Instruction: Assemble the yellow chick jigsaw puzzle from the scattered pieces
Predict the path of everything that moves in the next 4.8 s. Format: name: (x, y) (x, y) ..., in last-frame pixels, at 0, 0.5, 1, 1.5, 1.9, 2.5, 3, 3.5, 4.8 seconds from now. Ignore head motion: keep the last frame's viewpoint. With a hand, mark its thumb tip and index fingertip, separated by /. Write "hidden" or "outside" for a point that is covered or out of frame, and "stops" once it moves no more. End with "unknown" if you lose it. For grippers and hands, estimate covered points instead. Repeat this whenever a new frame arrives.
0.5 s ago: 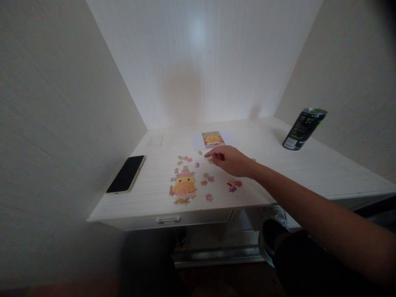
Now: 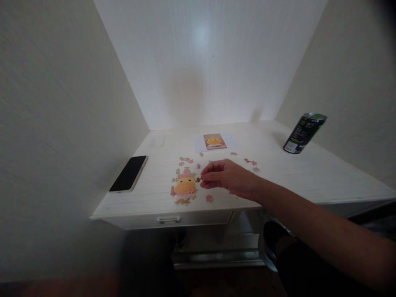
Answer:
small orange-pink jigsaw piece: (201, 181) (202, 179) (195, 192) (193, 195) (193, 195) (193, 197) (195, 196) (195, 196) hidden
left hand: outside/(242, 296) (188, 232)/(194, 228) (187, 205)/(193, 197) (189, 203)/(194, 199) (190, 204)/(195, 198) (188, 206)/(196, 198) (187, 205)/(194, 199) (172, 202)/(172, 193) (168, 206)/(175, 206)
right hand: (203, 179)/(204, 177) (204, 180)/(203, 179) (200, 192)/(197, 193) (197, 194)/(195, 196) (197, 196)/(196, 199) (200, 201)/(198, 201) (214, 196)/(208, 193) (215, 193)/(207, 188) (189, 204)/(184, 204)

